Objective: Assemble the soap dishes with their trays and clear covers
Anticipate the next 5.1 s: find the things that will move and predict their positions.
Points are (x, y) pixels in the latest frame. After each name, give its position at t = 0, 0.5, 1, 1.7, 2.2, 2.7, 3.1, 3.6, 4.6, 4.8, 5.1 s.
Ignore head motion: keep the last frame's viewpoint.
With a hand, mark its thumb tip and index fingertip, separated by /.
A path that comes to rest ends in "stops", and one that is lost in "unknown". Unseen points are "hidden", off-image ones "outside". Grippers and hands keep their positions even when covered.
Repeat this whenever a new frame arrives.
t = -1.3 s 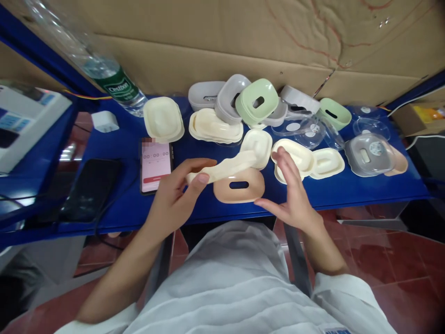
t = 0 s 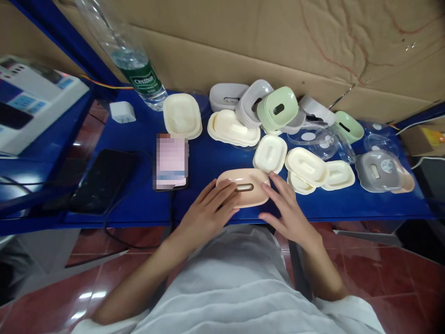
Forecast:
peach soap dish: (243, 187) (242, 188) (242, 187) (233, 189) (233, 189) (226, 192) (226, 188) (230, 187) (230, 187) (230, 187) (231, 190)
cream tray: (245, 187) (242, 188) (243, 187) (233, 188) (233, 188) (228, 191) (227, 188) (231, 186) (231, 186) hidden hidden
green soap dish: (278, 109) (278, 109) (278, 109) (278, 109) (276, 110) (253, 175) (274, 170) (273, 147) stops
clear cover with sticker: (307, 137) (307, 137) (307, 137) (307, 137) (307, 137) (307, 137) (307, 137) (312, 141) (246, 188) (235, 198) (235, 195)
left hand: (235, 208)/(242, 197) (224, 206)/(230, 191) (183, 201)/(176, 181) (226, 206)/(231, 198) (226, 206)/(231, 197) (227, 209)/(227, 202) (226, 205)/(224, 201) (226, 204)/(226, 199) (224, 213)/(216, 186) (221, 209)/(228, 190) (228, 216)/(228, 194)
right hand: (260, 212)/(259, 184) (254, 205)/(247, 186) (255, 204)/(248, 185) (276, 179)/(273, 174) (266, 131)/(273, 109) (261, 198)/(258, 181) (272, 188)/(268, 173) (300, 144)/(290, 129) (250, 212)/(237, 225) (245, 215)/(231, 207) (256, 209)/(245, 192)

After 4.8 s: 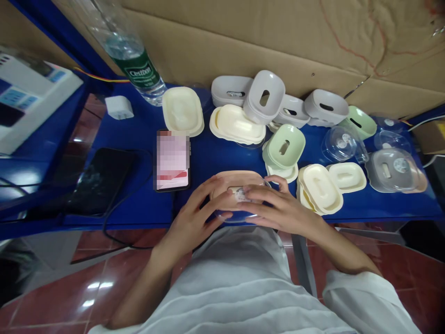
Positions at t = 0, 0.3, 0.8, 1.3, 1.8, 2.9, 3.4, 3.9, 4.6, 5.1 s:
peach soap dish: (236, 189) (238, 192) (237, 190) (237, 190) (239, 186) (267, 192) hidden hidden (401, 190) (401, 190)
green soap dish: (284, 148) (284, 148) (284, 148) (284, 148) (284, 148) (284, 148) (284, 148) (284, 148) (284, 148) (251, 195)
cream tray: (322, 187) (322, 187) (322, 187) (322, 187) (319, 182) (318, 146) stops
cream tray: (310, 199) (310, 199) (310, 199) (310, 199) (306, 193) (313, 171) stops
clear cover with sticker: (240, 198) (239, 195) (236, 186) (236, 188) (238, 183) (272, 192) hidden hidden (408, 189) (408, 189)
left hand: (225, 210)/(233, 191) (232, 217)/(232, 195) (225, 208)/(227, 194) (225, 209)/(226, 202) (227, 205)/(226, 196) (225, 217)/(227, 203) (227, 211)/(233, 203) (231, 210)/(237, 203) (231, 209)/(237, 203) (232, 216)/(240, 205)
right hand: (250, 216)/(236, 209) (262, 211)/(252, 193) (253, 207)/(245, 187) (252, 207)/(243, 189) (303, 202)/(315, 182) (276, 211)/(284, 187) unknown

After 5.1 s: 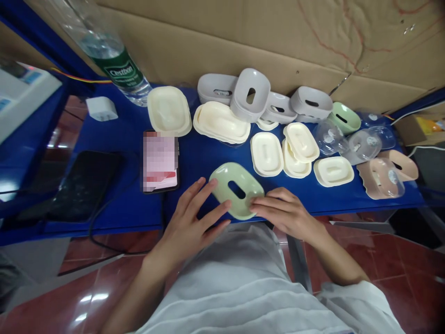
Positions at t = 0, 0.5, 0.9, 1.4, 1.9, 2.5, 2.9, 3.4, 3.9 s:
green soap dish: (236, 190) (235, 198) (207, 188) (234, 187) (232, 191) (229, 184) stops
cream tray: (301, 142) (301, 139) (247, 188) (235, 188) (233, 191) (230, 184) stops
cream tray: (224, 122) (224, 122) (224, 122) (224, 122) (224, 122) (224, 122) (220, 118) (218, 119) (232, 128)
clear cover with sticker: hidden hidden hidden hidden hidden (239, 138) (240, 139) (232, 131) (281, 145)
left hand: (223, 215)/(230, 203) (226, 215)/(231, 210) (201, 212)/(202, 206) (227, 208)/(231, 201) (223, 209)/(230, 204) (221, 203)/(227, 197) stops
right hand: (261, 211)/(249, 207) (299, 156)/(301, 146) (259, 207)/(249, 201) (251, 215)/(246, 195) (261, 199)/(252, 182) (246, 143)/(241, 130) (241, 144)/(243, 134) (252, 121)/(257, 118) (274, 147)/(279, 128)

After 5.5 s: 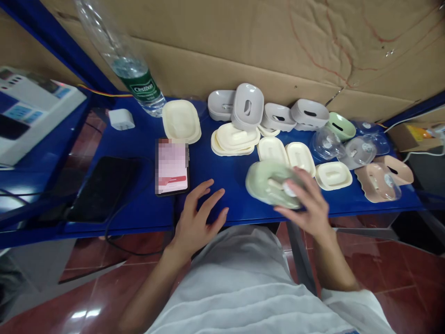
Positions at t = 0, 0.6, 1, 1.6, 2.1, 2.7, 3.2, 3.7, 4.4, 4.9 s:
green soap dish: (274, 185) (422, 204) (414, 199) (395, 188) stops
cream tray: (273, 152) (273, 152) (273, 152) (273, 152) (236, 186) (236, 186) (238, 199) (235, 187) stops
grey soap dish: (248, 107) (248, 107) (248, 107) (248, 107) (248, 107) (246, 113) (236, 182) (234, 186) stops
clear cover with sticker: (280, 186) (428, 202) (419, 197) (399, 186) stops
clear cover with sticker: (327, 143) (327, 143) (327, 143) (327, 143) (327, 143) (327, 143) (327, 143) (327, 143) (324, 140) (351, 135)
left hand: (222, 206)/(225, 190) (223, 202)/(226, 194) (224, 202)/(227, 196) (223, 202)/(229, 193) (229, 207)/(236, 193) (223, 206)/(230, 199) (226, 204)/(230, 191) (228, 208)/(233, 198) (225, 205)/(228, 199) (222, 207)/(225, 201)
right hand: (275, 204)/(287, 179) (409, 189)/(440, 202) unknown

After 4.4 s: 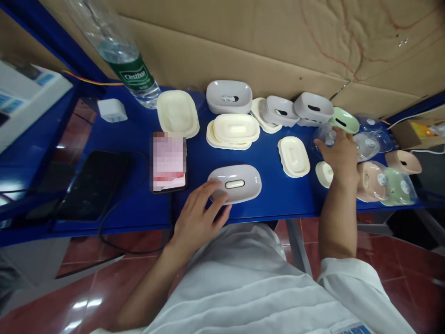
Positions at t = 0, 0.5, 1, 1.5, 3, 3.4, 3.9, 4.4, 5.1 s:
cream tray: (293, 157) (293, 157) (293, 157) (293, 157) (293, 157) (293, 157) (299, 151) (315, 134) (238, 192)
grey soap dish: (235, 184) (235, 184) (237, 187) (239, 187) (250, 178) (261, 160) (262, 159) (284, 157) (280, 158)
clear cover with sticker: (327, 137) (357, 133) (239, 181) (238, 183) (250, 175) (262, 157) (262, 157) (287, 154) (282, 156)
left hand: (225, 204)/(228, 198) (222, 206)/(225, 200) (224, 206)/(228, 189) (226, 206)/(225, 196) (231, 201)/(233, 182) (230, 202)/(235, 183) (243, 199)/(250, 176) (268, 202)/(277, 180) (228, 209)/(235, 200)
right hand: (316, 141)/(332, 128) (349, 138)/(367, 122) (254, 207)/(246, 188) (254, 206)/(235, 201) (265, 196)/(264, 180) (271, 182)/(275, 156) (301, 169)/(295, 160) (307, 167)/(306, 156) (276, 119)/(279, 112)

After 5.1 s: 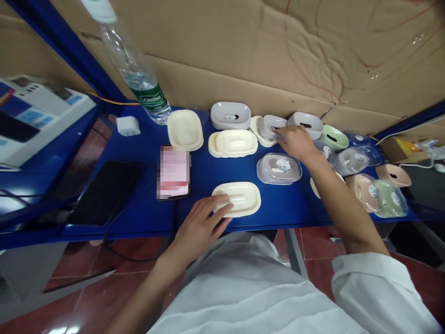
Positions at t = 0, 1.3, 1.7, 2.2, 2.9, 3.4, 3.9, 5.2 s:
grey soap dish: (275, 128) (235, 191) (235, 191) (235, 191) (235, 191) (235, 191) (235, 191) (238, 196)
clear cover with sticker: (201, 117) (201, 117) (201, 117) (197, 113) (208, 108) (148, 125) (165, 139) (234, 193)
left hand: (226, 216)/(233, 207) (225, 210)/(225, 203) (225, 210)/(225, 202) (225, 211)/(224, 201) (226, 212)/(226, 202) (226, 212)/(227, 201) (225, 213)/(228, 202) (225, 215)/(226, 195)
right hand: (272, 133)/(275, 127) (296, 177)/(288, 162) (217, 129)/(207, 122) (190, 122)/(192, 112) (215, 137)/(216, 102) (160, 147)/(159, 140) (191, 167)/(177, 124) (248, 213)/(243, 191)

